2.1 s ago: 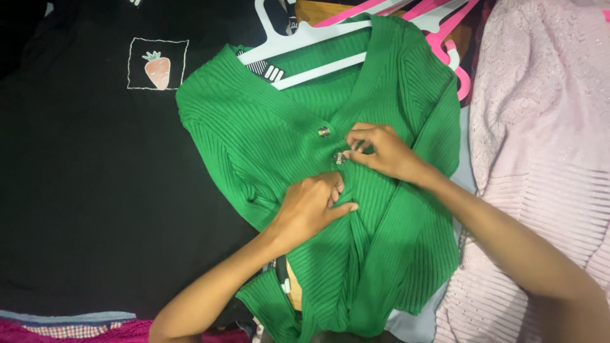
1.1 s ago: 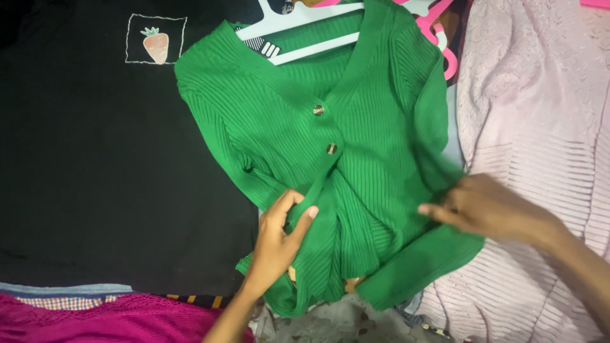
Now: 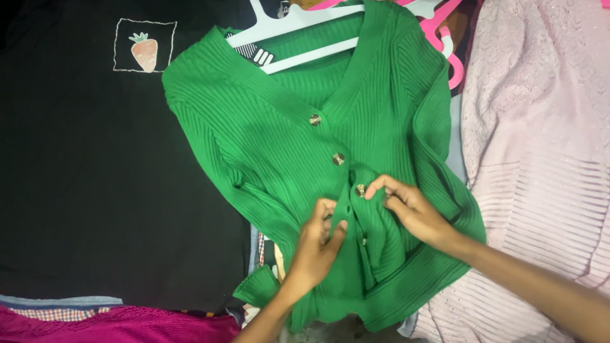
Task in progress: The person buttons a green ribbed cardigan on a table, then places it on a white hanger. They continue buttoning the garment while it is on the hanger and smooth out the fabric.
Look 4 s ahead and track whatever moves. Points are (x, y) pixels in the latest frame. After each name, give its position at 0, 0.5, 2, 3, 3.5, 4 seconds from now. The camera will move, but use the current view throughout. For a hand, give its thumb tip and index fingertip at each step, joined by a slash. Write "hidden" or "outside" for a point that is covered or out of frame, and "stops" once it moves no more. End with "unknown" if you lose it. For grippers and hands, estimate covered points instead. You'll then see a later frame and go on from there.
left hand: (345, 222)/(338, 216) (353, 222)/(346, 223) (356, 208)/(346, 202) (354, 212)/(360, 198) (361, 217)/(363, 203) (359, 211)/(361, 200)
right hand: (388, 197)/(366, 199) (366, 204)/(365, 190) (365, 206)/(362, 195) (368, 209)/(368, 201) stops

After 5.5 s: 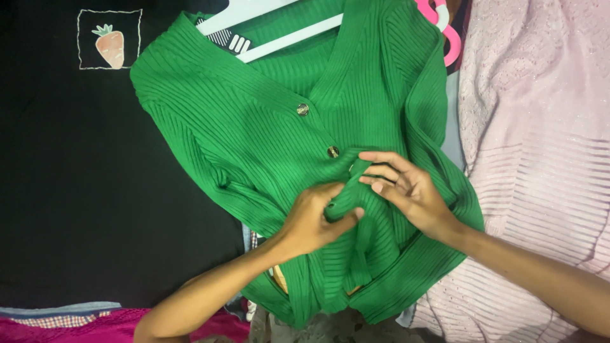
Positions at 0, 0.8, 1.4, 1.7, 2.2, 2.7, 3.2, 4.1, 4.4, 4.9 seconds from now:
left hand: (361, 215)/(346, 209) (337, 203)/(325, 215) (349, 206)/(348, 203) (356, 214)/(340, 206) (357, 218)/(347, 209) (344, 217)/(352, 201) (357, 221)/(358, 213) (360, 220)/(362, 214) (358, 224)/(362, 217) (359, 225)/(363, 224)
right hand: (373, 183)/(366, 155) (366, 231)/(351, 224) (363, 223)/(360, 222) (363, 224)/(368, 223) (361, 223)/(369, 221) (359, 217)/(365, 217) (362, 225)/(374, 223) (360, 229)/(355, 209) (362, 234)/(360, 217) (360, 234)/(357, 229)

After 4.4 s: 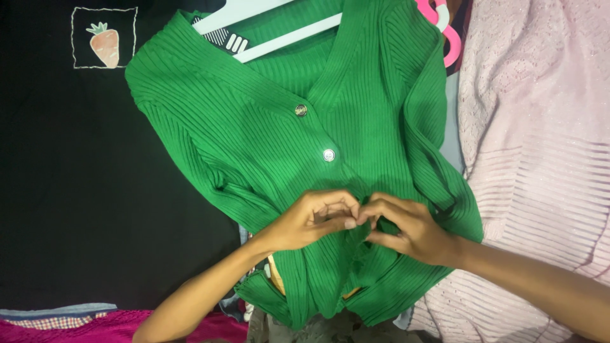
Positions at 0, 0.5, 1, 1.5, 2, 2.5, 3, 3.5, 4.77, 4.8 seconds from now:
green ribbed cardigan with white hanger: (317, 155) (318, 156) (318, 157) (318, 161) (319, 161) (323, 162) (322, 163) (313, 173) (314, 167) (313, 168)
left hand: (357, 225)/(361, 219) (358, 226)/(363, 226) (362, 218)/(358, 216) (360, 222)/(352, 219) (321, 259)/(302, 256) (286, 322)/(269, 298) (305, 303)/(311, 315) (284, 262)/(303, 280) (306, 305)/(344, 265) (308, 305)/(343, 265)
right hand: (361, 235)/(359, 219) (359, 236)/(356, 230) (366, 216)/(368, 210) (364, 236)/(381, 236) (396, 294)/(387, 270) (416, 287)/(395, 276) (401, 284)/(392, 277) (399, 218)/(414, 214) (421, 207)/(421, 203) (428, 202)/(432, 202)

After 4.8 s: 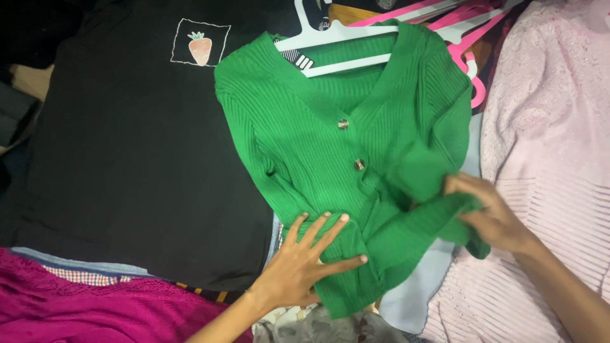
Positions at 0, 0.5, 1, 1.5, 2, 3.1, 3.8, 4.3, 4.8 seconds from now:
green ribbed cardigan with white hanger: (351, 170) (354, 172) (345, 182) (338, 238) (355, 206) (343, 195) (369, 219) outside outside
left hand: (322, 302)/(367, 259) (288, 255)/(304, 246) (216, 271)/(239, 255) (242, 342)/(271, 288) (233, 200)/(214, 193) (246, 151)/(230, 141) (215, 196)/(198, 173) (425, 167)/(404, 134) outside
right hand: (453, 206)/(455, 212) (467, 217)/(474, 183) (486, 213)/(458, 171) (584, 296)/(504, 244) (486, 204)/(480, 177) (423, 151)/(427, 137) (599, 213)/(553, 186) unknown

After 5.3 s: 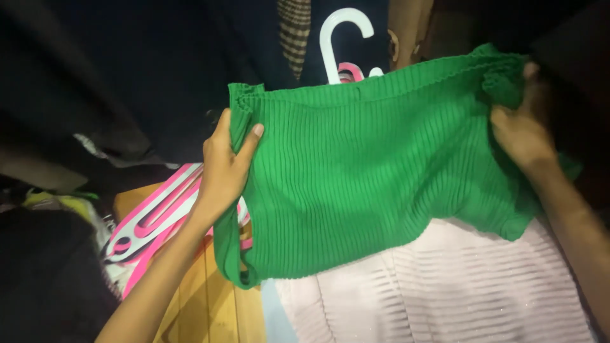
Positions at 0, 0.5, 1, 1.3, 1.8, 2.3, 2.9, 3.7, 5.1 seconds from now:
green ribbed cardigan with white hanger: (376, 167) (366, 158) (359, 165) (361, 161) (385, 207) (411, 303) (401, 280) (417, 333) (413, 297)
left hand: (259, 125)/(253, 123) (264, 135)/(259, 113) (260, 137)/(257, 116) (259, 152)/(261, 129) (223, 240)/(241, 209) outside outside outside outside
right hand: (495, 108)/(535, 67) (456, 106)/(454, 82) (443, 103)/(446, 80) (460, 99)/(451, 73) outside outside (568, 331)/(590, 310) outside outside

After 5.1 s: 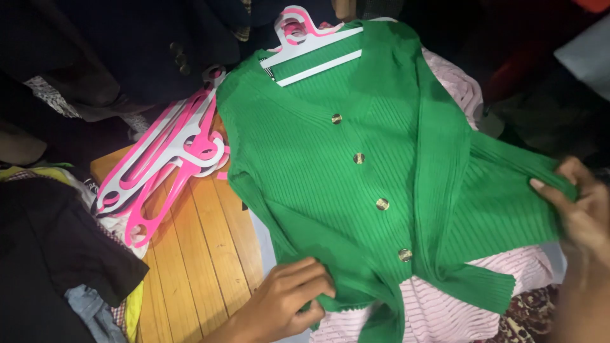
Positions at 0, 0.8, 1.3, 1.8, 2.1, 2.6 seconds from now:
green ribbed cardigan with white hanger: (367, 176) (356, 172) (358, 170) (359, 161) stops
left hand: (320, 290)/(327, 296) (264, 174)/(268, 173) (253, 116)/(245, 105) (245, 99)/(236, 86) (239, 90)/(233, 75) (233, 107)/(231, 96)
right hand: (535, 181)/(566, 193) (429, 125)/(437, 103) (373, 88)/(376, 61) (371, 69)/(378, 52) (372, 56)/(379, 44) (369, 68)/(375, 58)

